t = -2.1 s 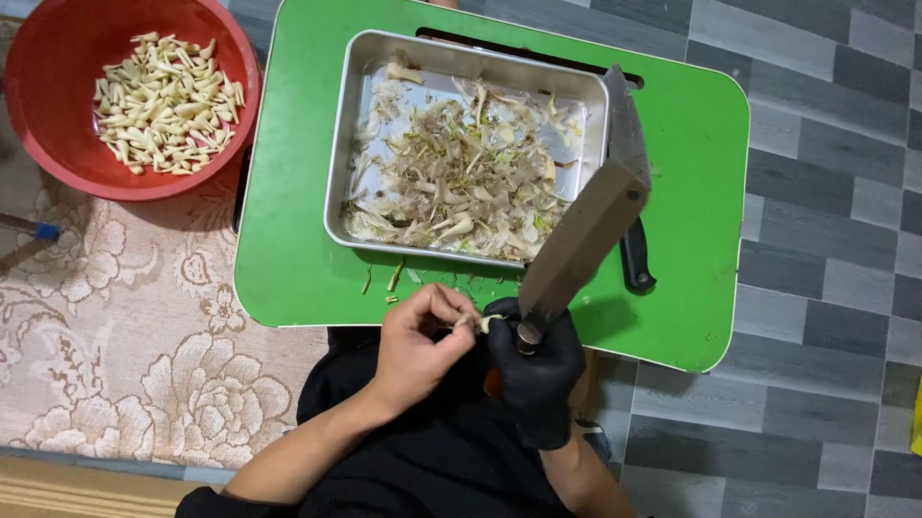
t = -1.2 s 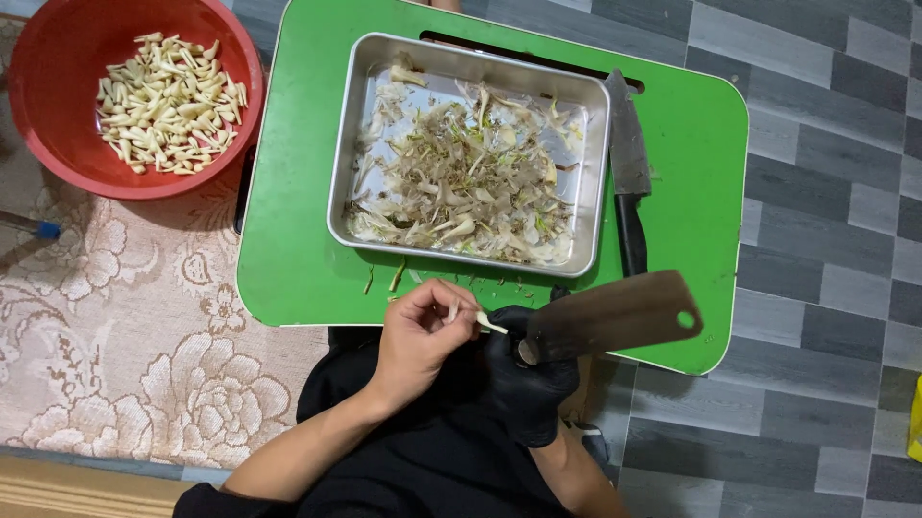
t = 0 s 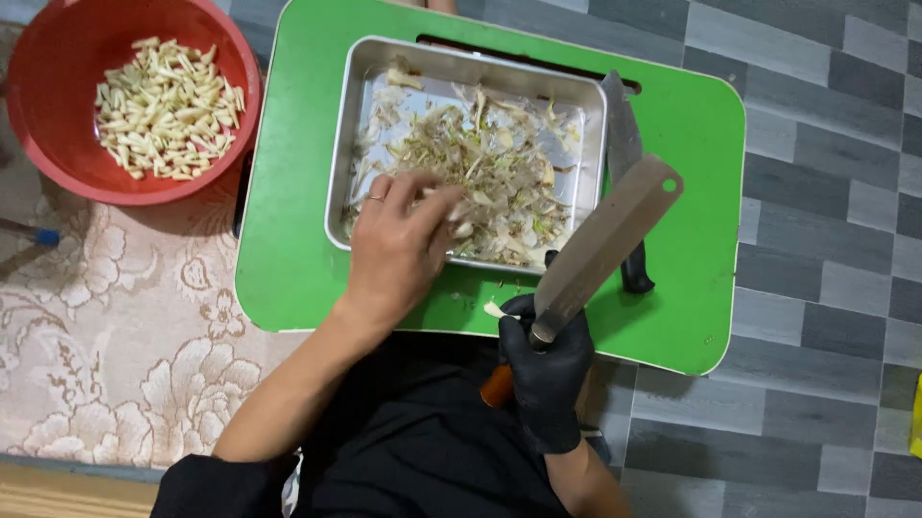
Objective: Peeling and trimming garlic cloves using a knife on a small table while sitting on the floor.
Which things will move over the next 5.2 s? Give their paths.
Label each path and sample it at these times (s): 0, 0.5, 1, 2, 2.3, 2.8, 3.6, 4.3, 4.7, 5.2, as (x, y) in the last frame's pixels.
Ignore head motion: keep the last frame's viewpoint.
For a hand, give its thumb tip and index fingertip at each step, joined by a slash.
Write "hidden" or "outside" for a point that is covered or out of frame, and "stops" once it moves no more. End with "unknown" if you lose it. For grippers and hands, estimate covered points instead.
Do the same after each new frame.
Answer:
cleaver with wooden handle: (583, 269) (590, 263) (577, 262) (562, 274) (528, 300) (565, 263) (564, 267) (623, 266) (631, 266) (617, 280)
garlic clove: (496, 311) (501, 301) (495, 311) (487, 318) (483, 324) (485, 335) (487, 344) (522, 305) (522, 295) (512, 305)
left hand: (450, 216)/(459, 191) (437, 190)/(458, 159) (484, 311)/(485, 309) (479, 317)/(480, 313) (464, 319)/(469, 312) (463, 329)/(471, 333) (483, 327)/(476, 343) (482, 242)/(482, 233) (507, 283)/(509, 269) (496, 313)/(506, 300)
right hand: (506, 327)/(534, 286) (505, 309)/(520, 299) (500, 312)/(515, 306) (497, 335)/(491, 325) (484, 336)/(497, 324) (502, 343)/(515, 314) (496, 342)/(510, 329) (538, 308)/(579, 255) (538, 308)/(588, 254) (522, 323)/(543, 291)

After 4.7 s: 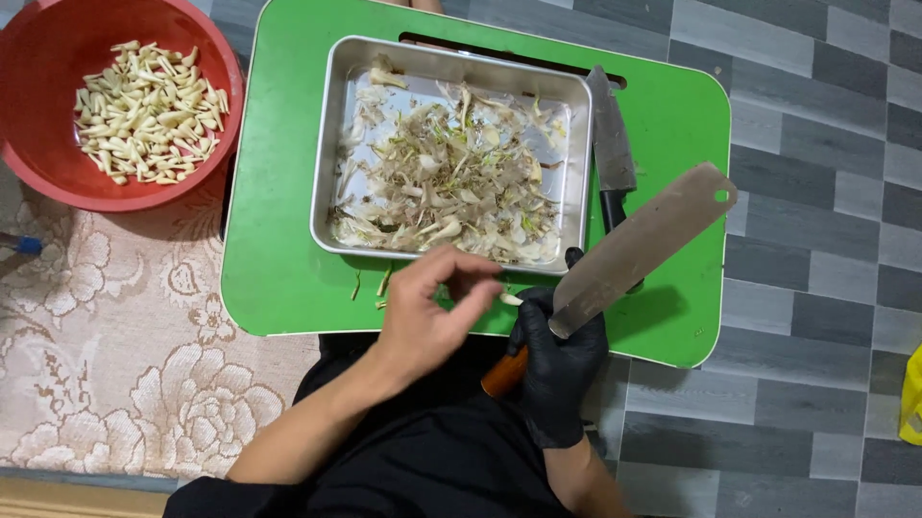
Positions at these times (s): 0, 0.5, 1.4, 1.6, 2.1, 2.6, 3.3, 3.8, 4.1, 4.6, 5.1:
cleaver with wooden handle: (617, 268) (603, 282) (584, 279) (588, 279) (610, 283) (636, 272) (609, 255) (598, 249) (585, 239) (457, 291) (451, 287)
garlic clove: (510, 299) (500, 309) (506, 308) (506, 305) (506, 309) (534, 286) (534, 282) (530, 275) (501, 264) (483, 275) (487, 273)
left hand: (495, 288)/(497, 274) (484, 318)/(493, 305) (505, 326)/(499, 303) (489, 316)/(496, 302) (496, 320)/(492, 314) (480, 234)/(488, 221) (516, 284)/(514, 293) (527, 289)/(526, 287) (502, 282)/(505, 267) (480, 286)/(488, 268) (480, 292)/(490, 272)
right hand: (526, 312)/(575, 256) (511, 327)/(531, 294) (523, 311)/(523, 298) (518, 318)/(555, 261) (521, 326)/(532, 304) (548, 303)/(595, 246) (546, 290)/(574, 238) (540, 286)/(548, 259) (547, 291)/(533, 292) (493, 347)/(504, 272) (490, 342)/(503, 281)

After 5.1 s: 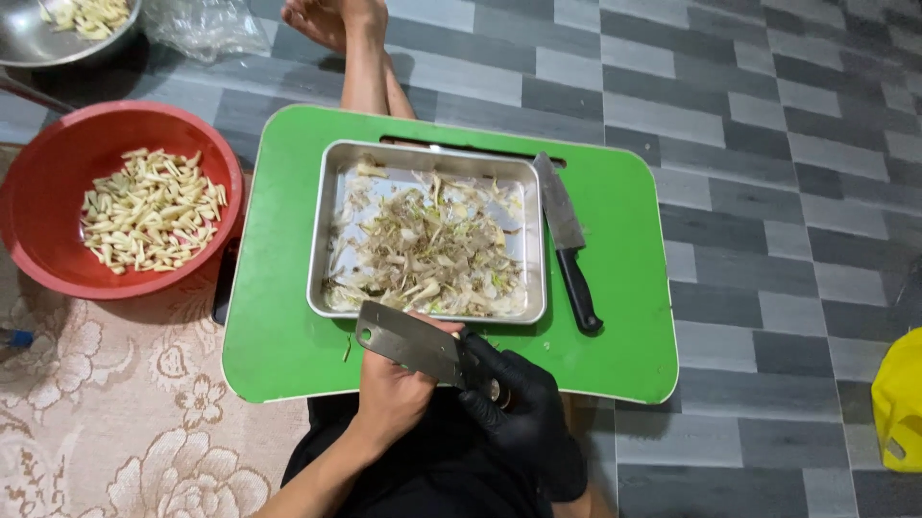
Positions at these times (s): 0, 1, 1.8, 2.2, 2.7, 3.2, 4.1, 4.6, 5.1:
cleaver with wooden handle: (425, 351) (429, 334) (611, 306) (604, 305) (592, 295) (583, 299) stops
garlic clove: (455, 335) hidden (350, 321) (351, 324) hidden hidden hidden hidden hidden
left hand: (451, 352)/(458, 334) (448, 358)/(466, 336) (359, 333)/(349, 311) (353, 329)/(345, 307) (108, 201)/(41, 181) (432, 279)/(417, 266) (432, 278)/(434, 270) (452, 285)/(453, 277) (439, 309)/(460, 277)
right hand: (465, 399)/(470, 341) (472, 387)/(474, 334) (565, 325)/(565, 336) (574, 333)/(555, 310) (567, 326)/(560, 361) (553, 332)/(543, 339) (554, 328)/(546, 345) (558, 325)/(542, 310) (560, 323)/(541, 311)

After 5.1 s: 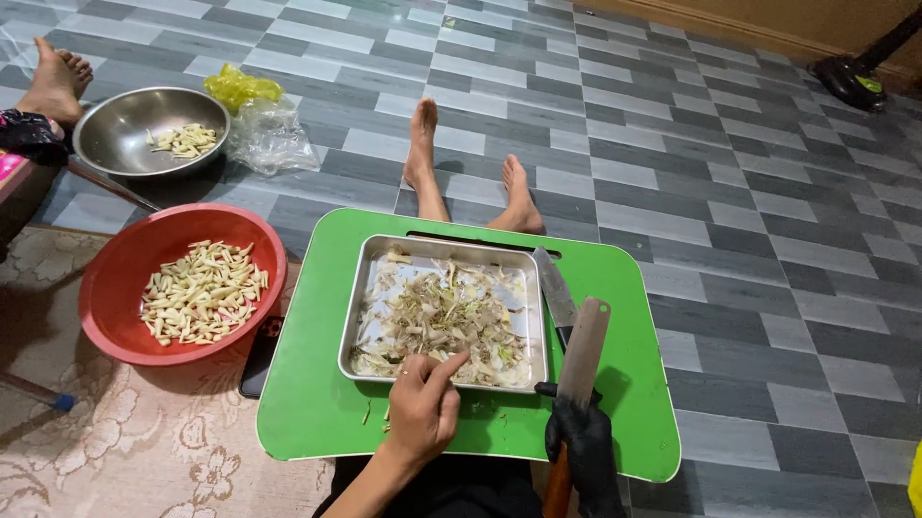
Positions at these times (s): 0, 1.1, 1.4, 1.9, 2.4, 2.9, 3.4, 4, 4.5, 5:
cleaver with wooden handle: (578, 374) (461, 413) (460, 412) (465, 406) (464, 397) (502, 369) (445, 419) (449, 410) stops
left hand: (448, 383)/(466, 352) (468, 419)/(474, 399) (469, 421)/(475, 398) (468, 415)/(479, 400) (474, 419)/(466, 405) (465, 408)/(470, 398) (455, 419)/(463, 394) (455, 414)/(463, 398) stops
right hand: (563, 402)/(545, 391) (485, 465)/(489, 405) (490, 469)/(489, 403) (494, 467)/(486, 409) (488, 460)/(487, 412) (530, 407)/(516, 370) (477, 465)/(480, 402) (480, 459)/(475, 409) stops

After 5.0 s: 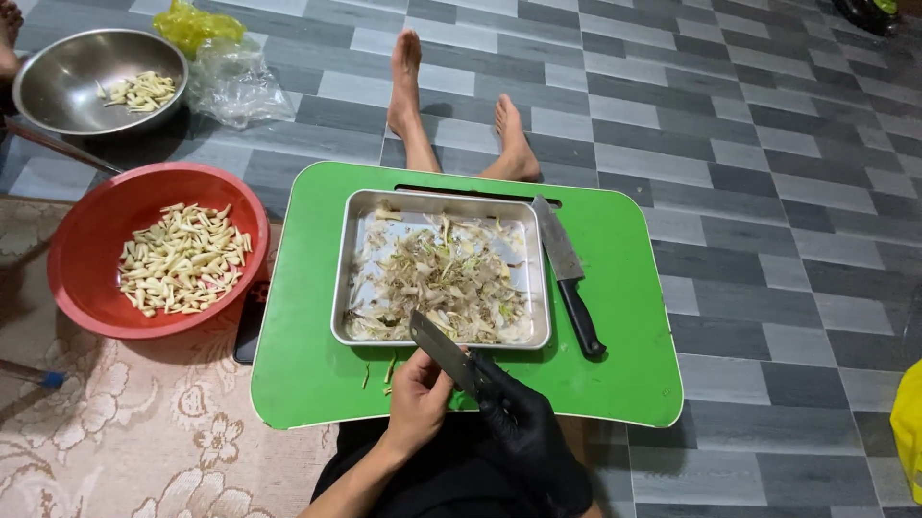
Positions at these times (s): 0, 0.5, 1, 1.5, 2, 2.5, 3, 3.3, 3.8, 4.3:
cleaver with wooden handle: (451, 360) (448, 354) (449, 336) (490, 333) (440, 374) (449, 370) (448, 361) (496, 328) (445, 382) (446, 374)
garlic clove: (465, 361) (465, 367) (465, 373) (458, 365) (455, 364) (456, 362) (454, 369) (453, 373) (451, 370) (427, 376)
left hand: (458, 367)/(467, 353) (457, 370)/(460, 374) (461, 381)/(463, 377) (457, 374)/(456, 359) (449, 375)/(452, 361) (454, 380)/(450, 356) (458, 381)/(445, 361) (461, 382)/(455, 368) (450, 386)/(451, 364) (453, 388)/(449, 362)
right hand: (481, 406)/(475, 364) (479, 400)/(473, 359) (475, 383)/(475, 350) (500, 381)/(494, 335) (472, 418)/(468, 361) (474, 417)/(466, 362) (478, 412)/(473, 365) (514, 386)/(502, 397) (474, 426)/(467, 366) (475, 418)/(462, 373)

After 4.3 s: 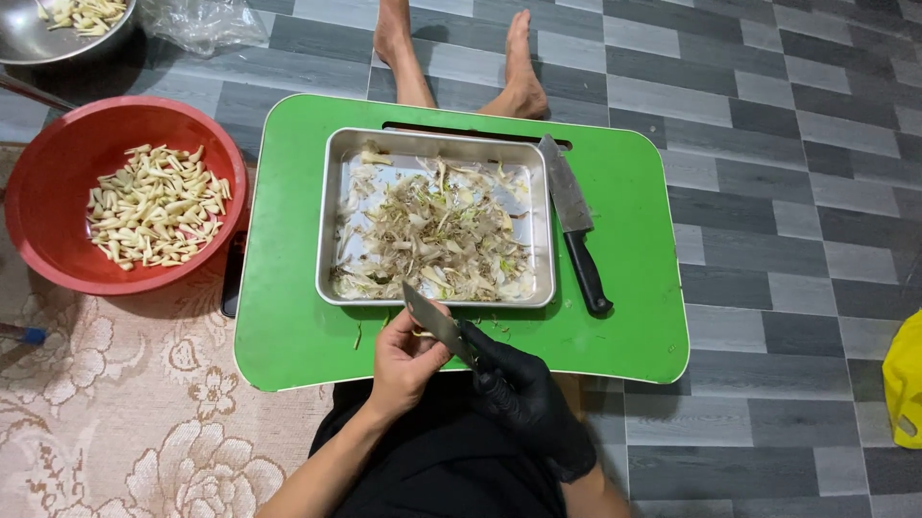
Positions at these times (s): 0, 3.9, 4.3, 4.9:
cleaver with wooden handle: (447, 332) hidden (405, 337) (511, 281)
garlic clove: (426, 334) hidden (285, 321) (451, 345)
left hand: (454, 346)/(450, 320) (305, 339)/(299, 328) (292, 331)/(299, 315) (440, 346)/(445, 341)

